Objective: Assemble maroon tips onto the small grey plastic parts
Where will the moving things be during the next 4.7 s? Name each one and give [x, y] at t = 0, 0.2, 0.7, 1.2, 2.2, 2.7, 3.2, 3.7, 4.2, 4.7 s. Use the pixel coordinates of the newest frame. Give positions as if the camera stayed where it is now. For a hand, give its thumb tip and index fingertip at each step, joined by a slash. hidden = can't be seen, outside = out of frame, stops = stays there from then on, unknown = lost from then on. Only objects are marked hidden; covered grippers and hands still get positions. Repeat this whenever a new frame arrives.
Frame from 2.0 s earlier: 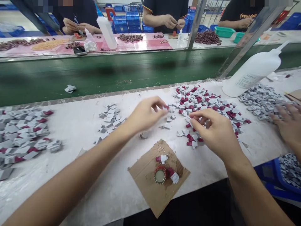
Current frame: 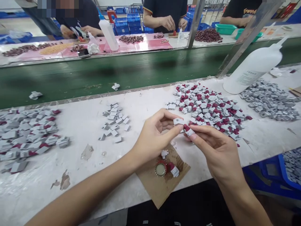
grey part with maroon tip: hidden hidden [151, 172] [182, 133] hidden [143, 85] [138, 81] [42, 94] stops
small grey plastic cap: [178, 121] [163, 118] [166, 125] [180, 125] [178, 125] hidden hidden hidden hidden hidden
grey part with maroon tip: hidden hidden hidden hidden hidden [184, 113] [180, 117] [190, 136] [161, 166] [159, 168]
left hand: [185, 126]/[178, 121] [170, 125]/[165, 118] [170, 129]/[167, 125] [186, 129]/[184, 124] [182, 127]/[186, 126] unknown
right hand: [190, 135]/[190, 129] [183, 164]/[179, 164] [171, 174]/[162, 178] [199, 130]/[201, 126] [187, 127]/[184, 123] [183, 115]/[181, 114] [185, 119]/[181, 121] [198, 141]/[196, 139] [177, 176]/[169, 174] [174, 174]/[164, 176]

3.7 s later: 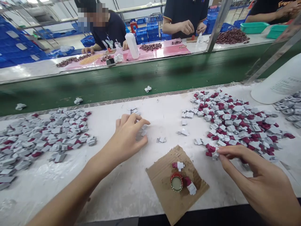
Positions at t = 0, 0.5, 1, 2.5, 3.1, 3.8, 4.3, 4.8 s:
grey part with maroon tip: [214, 153] [180, 186] [182, 188] [194, 122] [164, 86] [109, 94] stops
grey part with maroon tip: hidden hidden hidden hidden [217, 123] [215, 139] [206, 169] [187, 189]
small grey plastic cap: hidden hidden hidden hidden hidden [145, 124] [153, 132] [166, 146]
left hand: [145, 133]/[149, 127] [151, 136]/[155, 137] [155, 141]/[158, 141] [190, 121]/[189, 120] [163, 86]/[160, 86] [146, 125]/[149, 122] [151, 134]/[155, 131] [172, 150]/[168, 144]
right hand: [221, 158]/[219, 154] [197, 194]/[189, 191] [193, 192]/[184, 192] [217, 128]/[214, 125] [214, 123]/[212, 122] [209, 142]/[213, 137] [212, 172]/[207, 171] [196, 195]/[188, 196]

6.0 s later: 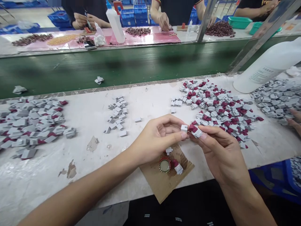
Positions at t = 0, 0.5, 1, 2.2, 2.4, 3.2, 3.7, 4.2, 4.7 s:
grey part with maroon tip: [195, 130] [192, 126] [163, 73] [70, 74] stops
grey part with maroon tip: hidden hidden [201, 89] [184, 148] [180, 157] [171, 169] [168, 168] [168, 168] [192, 131]
small grey plastic cap: hidden hidden hidden hidden hidden [145, 126] [141, 133] [146, 134] [170, 127]
left hand: [191, 135]/[188, 129] [192, 132]/[190, 129] [163, 75]/[160, 74] [153, 134]/[159, 128] [151, 131]/[154, 127] [145, 126]/[149, 122] [142, 134]/[145, 135] [149, 140]/[138, 140] [178, 132]/[174, 128]
right hand: [199, 132]/[200, 127] [192, 131]/[190, 127] [200, 92]/[191, 90] [186, 155]/[186, 151] [187, 161]/[184, 160] [179, 172]/[176, 174] [177, 174]/[173, 175] [177, 171]/[171, 174] [196, 133]/[199, 130]

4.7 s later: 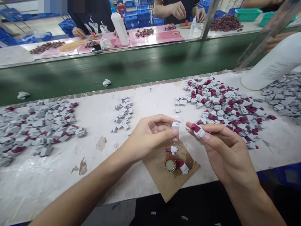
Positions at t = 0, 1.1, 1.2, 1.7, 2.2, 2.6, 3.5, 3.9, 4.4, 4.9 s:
grey part with maroon tip: [198, 131] [175, 93] [166, 78] [157, 72] [139, 72] stops
grey part with maroon tip: hidden hidden hidden [204, 107] [185, 150] [179, 164] [175, 168] [174, 168] [177, 164] [193, 134]
small grey plastic cap: hidden hidden hidden hidden hidden hidden [149, 129] [146, 131] [151, 139] [175, 133]
left hand: [183, 132]/[179, 127] [174, 98]/[173, 97] [164, 84]/[164, 82] [158, 77]/[155, 72] [121, 112]/[123, 107] [126, 114]/[126, 110] [149, 130]/[150, 126] [148, 133]/[150, 132] [148, 140]/[151, 140] [185, 139]/[178, 131]
right hand: [202, 132]/[205, 129] [198, 107]/[198, 108] [195, 105]/[198, 107] [203, 109]/[202, 106] [191, 156]/[187, 150] [187, 168]/[180, 164] [184, 173]/[177, 174] [183, 170]/[175, 172] [183, 163]/[179, 163] [196, 135]/[196, 131]

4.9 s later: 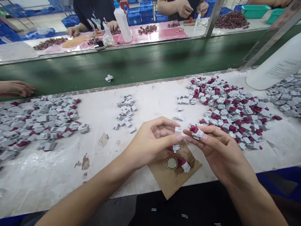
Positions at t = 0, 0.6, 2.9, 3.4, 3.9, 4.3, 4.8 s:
grey part with maroon tip: [196, 132] [191, 134] hidden hidden hidden [75, 140] [75, 140]
grey part with maroon tip: hidden hidden hidden hidden [200, 125] [192, 137] [187, 147]
left hand: [189, 136]/[181, 128] [196, 140]/[186, 132] [184, 144]/[184, 130] unknown
right hand: [199, 133]/[199, 129] [194, 138]/[192, 133] unknown

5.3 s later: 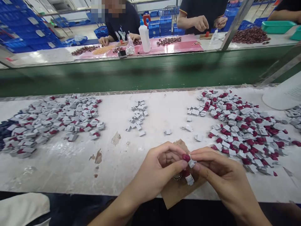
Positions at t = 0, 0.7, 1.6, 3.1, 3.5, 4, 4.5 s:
grey part with maroon tip: [189, 160] [181, 175] [194, 159] [129, 133] [99, 128] [107, 128] [107, 128]
small grey plastic cap: hidden [141, 132] [165, 141] hidden hidden hidden hidden
grey part with maroon tip: hidden hidden hidden hidden [210, 132] [205, 154] [202, 155]
left hand: [193, 162]/[189, 161] [141, 135]/[145, 132] [169, 145]/[166, 140] [130, 133]/[132, 131] [109, 125]/[106, 125] [142, 128]/[142, 127] [144, 136]/[144, 134]
right hand: [193, 163]/[191, 159] [188, 180]/[181, 179] [197, 161]/[196, 158] [213, 137]/[207, 135] [209, 132]/[207, 130] [207, 150]/[203, 152] [206, 162]/[203, 160]

